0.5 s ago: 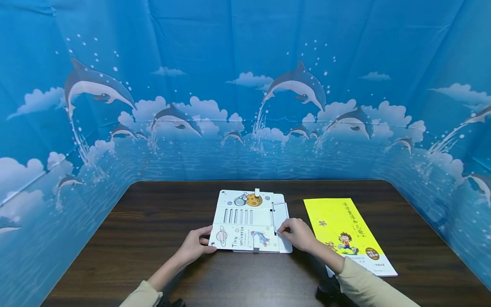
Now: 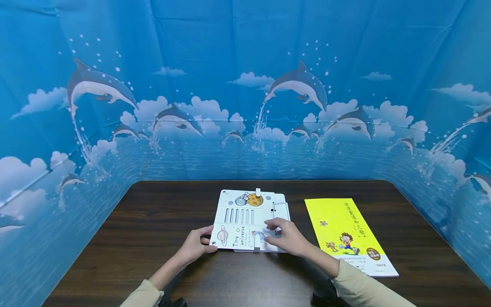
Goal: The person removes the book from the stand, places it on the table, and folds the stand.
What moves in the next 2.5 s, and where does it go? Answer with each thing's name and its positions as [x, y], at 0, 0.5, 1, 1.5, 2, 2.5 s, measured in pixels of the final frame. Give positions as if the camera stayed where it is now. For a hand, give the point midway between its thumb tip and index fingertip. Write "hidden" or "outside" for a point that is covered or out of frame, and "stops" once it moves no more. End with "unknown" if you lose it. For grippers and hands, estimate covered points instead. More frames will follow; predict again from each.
right hand: [259, 232] [250, 243] [250, 244] [250, 239] [252, 215] [257, 198]

